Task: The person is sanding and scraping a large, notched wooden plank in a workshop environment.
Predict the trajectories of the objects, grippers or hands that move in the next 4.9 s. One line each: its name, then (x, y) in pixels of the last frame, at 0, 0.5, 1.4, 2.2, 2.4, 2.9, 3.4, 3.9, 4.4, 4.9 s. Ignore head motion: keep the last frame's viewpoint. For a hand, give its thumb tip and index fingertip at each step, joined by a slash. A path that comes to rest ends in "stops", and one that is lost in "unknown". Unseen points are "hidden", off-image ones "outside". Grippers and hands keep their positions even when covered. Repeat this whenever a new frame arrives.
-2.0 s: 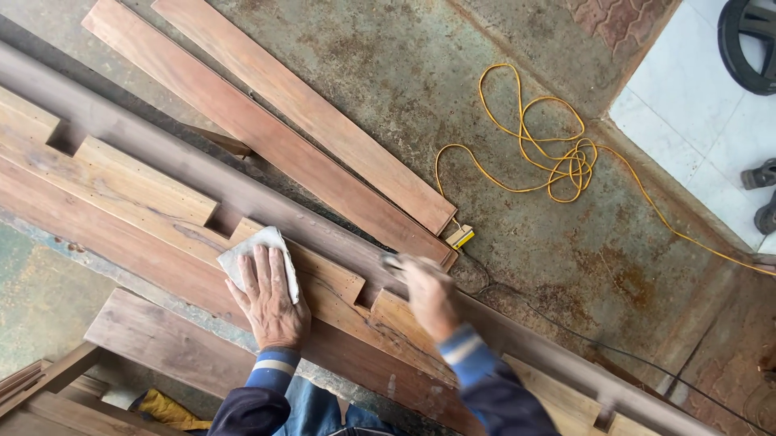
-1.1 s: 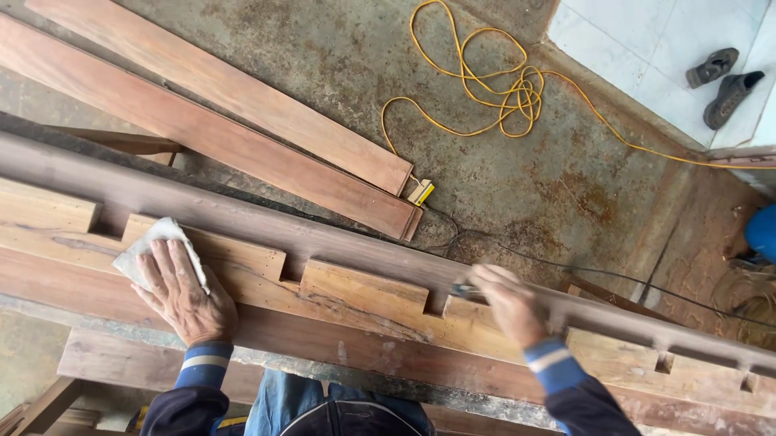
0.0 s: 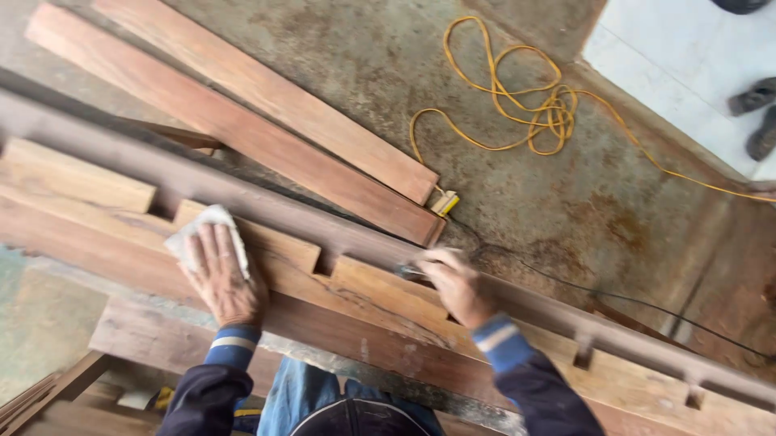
white-backed sandpaper sheet: (209, 239) (229, 253) (238, 263) (25, 212) (40, 217) (44, 224) outside (154, 255) (188, 242) (168, 244)
small folded brown sandpaper: (416, 268) (323, 234) (104, 158) (101, 153) outside outside (61, 163) (235, 199) (487, 283) (337, 225)
left hand: (243, 258)/(220, 224) (266, 281)/(235, 237) (263, 267)/(241, 246) (81, 216)/(11, 194) (100, 217)/(23, 202) (94, 220)/(24, 210) (28, 229)/outside (198, 267)/(153, 244) (230, 256)/(191, 227) (215, 253)/(175, 227)
right hand: (424, 269)/(419, 263) (337, 228)/(329, 224) (126, 156)/(123, 156) (115, 151)/(115, 149) (1, 122)/(1, 118) outside (84, 163)/(83, 162) (252, 204)/(253, 204) (491, 296)/(491, 293) (351, 234)/(345, 234)

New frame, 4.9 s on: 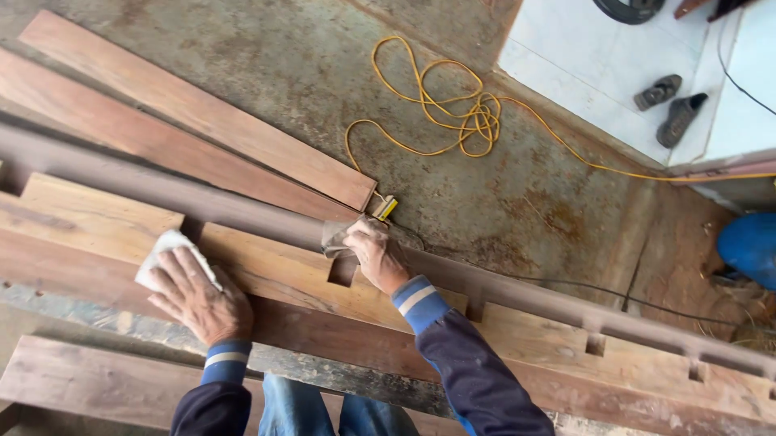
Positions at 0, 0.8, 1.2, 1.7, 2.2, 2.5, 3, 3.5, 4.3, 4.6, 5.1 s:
small folded brown sandpaper: (341, 236) (507, 287) (465, 279) (493, 282) (452, 275) (307, 234) (365, 256) (373, 260) (472, 286) (371, 252) (539, 295)
right hand: (354, 243)/(348, 244) (515, 297)/(518, 300) (478, 287)/(478, 288) (501, 292)/(502, 292) (465, 278)/(460, 265) (321, 234)/(315, 224) (374, 255)/(366, 241) (388, 263)/(377, 250) (481, 295)/(471, 285) (387, 254)/(386, 249) (546, 304)/(546, 299)

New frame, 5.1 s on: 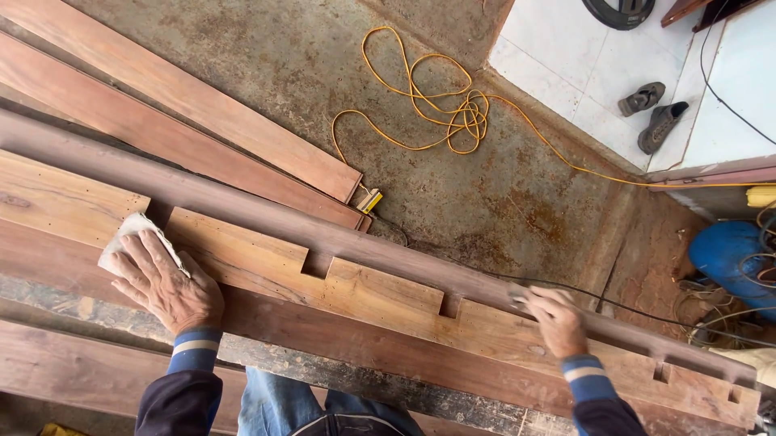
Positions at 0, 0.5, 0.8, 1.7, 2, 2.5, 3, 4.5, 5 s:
white-backed sandpaper sheet: (137, 245) (188, 238) (169, 244) (155, 254) (154, 247) (129, 244) (226, 279) (251, 284) (296, 276)
small folded brown sandpaper: (521, 296) (448, 271) (302, 219) (32, 135) (167, 180) (145, 174) (449, 286) (494, 291) (509, 301)
left hand: (187, 255)/(145, 230) (217, 254)/(193, 221) (208, 260)/(177, 226) (199, 261)/(159, 234) (194, 261)/(157, 231) (172, 266)/(134, 226) (265, 294)/(236, 266) (288, 297)/(258, 272) (305, 299)/(291, 269)
right hand: (528, 304)/(528, 299) (460, 273)/(454, 264) (312, 221)/(311, 216) (45, 131)/(48, 128) (180, 180)/(177, 178) (160, 175)/(159, 168) (458, 287)/(460, 283) (502, 302)/(500, 290) (525, 313)/(521, 306)

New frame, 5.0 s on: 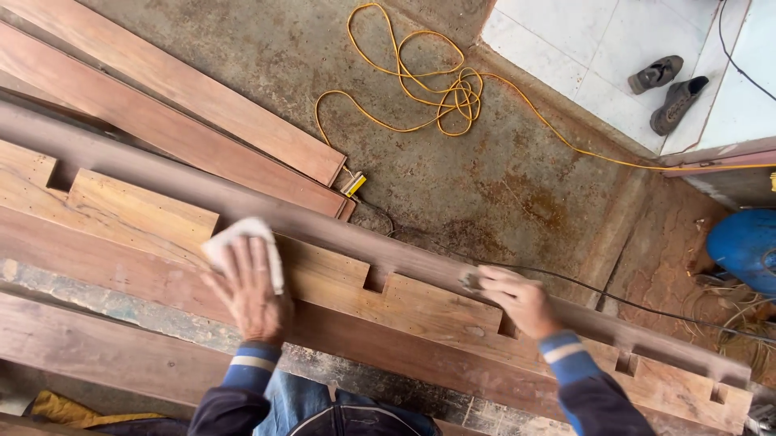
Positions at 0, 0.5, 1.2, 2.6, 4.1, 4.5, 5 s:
white-backed sandpaper sheet: (242, 248) (250, 248) (252, 250) (376, 296) (377, 296) (375, 292) (374, 291)
small folded brown sandpaper: (473, 280) (341, 234) (450, 273) (485, 295) (662, 346) (627, 336) (645, 339)
left hand: (254, 272)/(236, 240) (282, 276)/(265, 239) (282, 274)/(266, 239) (407, 313)/(385, 285) (401, 312)/(383, 286) stops
right hand: (489, 292)/(485, 285) (352, 242)/(351, 235) (462, 283)/(460, 278) (490, 300)/(492, 295) (680, 356)/(674, 353) (644, 346)/(643, 343) (658, 350)/(658, 345)

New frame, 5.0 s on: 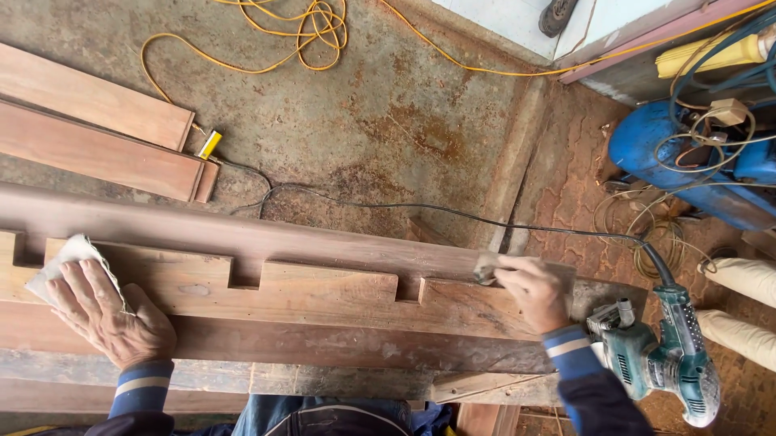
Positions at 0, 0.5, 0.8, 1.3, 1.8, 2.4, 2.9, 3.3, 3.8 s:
white-backed sandpaper sheet: (73, 270) (78, 268) (76, 267) (85, 275) (84, 275) (77, 269) (65, 262) (59, 267) (129, 260)
small folded brown sandpaper: (486, 269) (440, 257) (545, 273) (354, 250) (264, 248) (450, 256) (350, 233) (517, 258) (380, 235)
left hand: (131, 289)/(89, 259) (136, 288)/(91, 258) (132, 284)/(90, 256) (138, 284)/(92, 257) (142, 286)/(98, 258) (138, 282)/(96, 253) (128, 279)/(84, 250) (120, 285)/(70, 255) (171, 288)/(139, 240)
right hand: (500, 279)/(499, 274) (454, 264)/(455, 260) (553, 278)/(553, 276) (358, 257)/(353, 270) (271, 245)/(271, 247) (469, 261)/(465, 264) (364, 239)/(370, 240) (534, 265)/(532, 265) (395, 241)/(397, 235)

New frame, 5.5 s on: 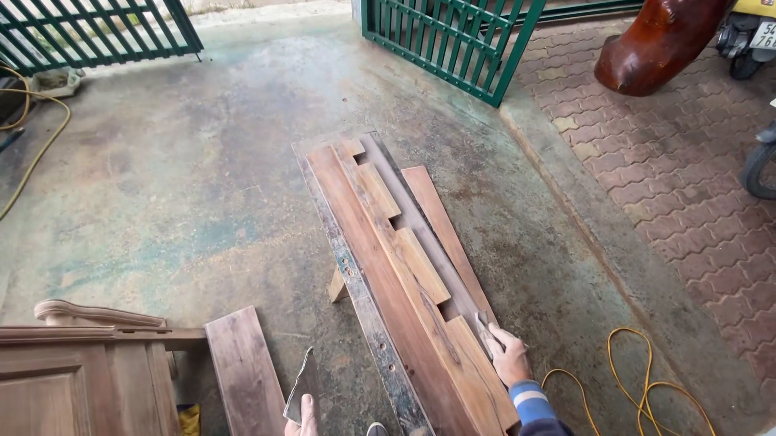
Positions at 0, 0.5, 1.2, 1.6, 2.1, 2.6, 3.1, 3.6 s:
white-backed sandpaper sheet: (298, 385) (272, 299) (253, 221) (306, 185) (319, 175) (327, 172) (326, 159) (314, 138)
small folded brown sandpaper: (484, 327) (437, 268) (381, 181) (372, 156) (318, 165) (329, 161) (333, 156) (328, 140)
left hand: (306, 396)/(306, 385) (270, 306)/(275, 303) (250, 219)/(257, 226) (300, 178)/(310, 184) (314, 168)/(316, 170) (326, 158)/(327, 155) (331, 161)/(347, 141) (314, 138)/(326, 129)
right hand: (490, 339)/(492, 327) (440, 278)/(443, 266) (378, 185)/(384, 180) (370, 154)/(377, 151) (304, 160)/(320, 154) (301, 183)/(315, 186) (300, 177)/(316, 179) (296, 101)/(313, 103)

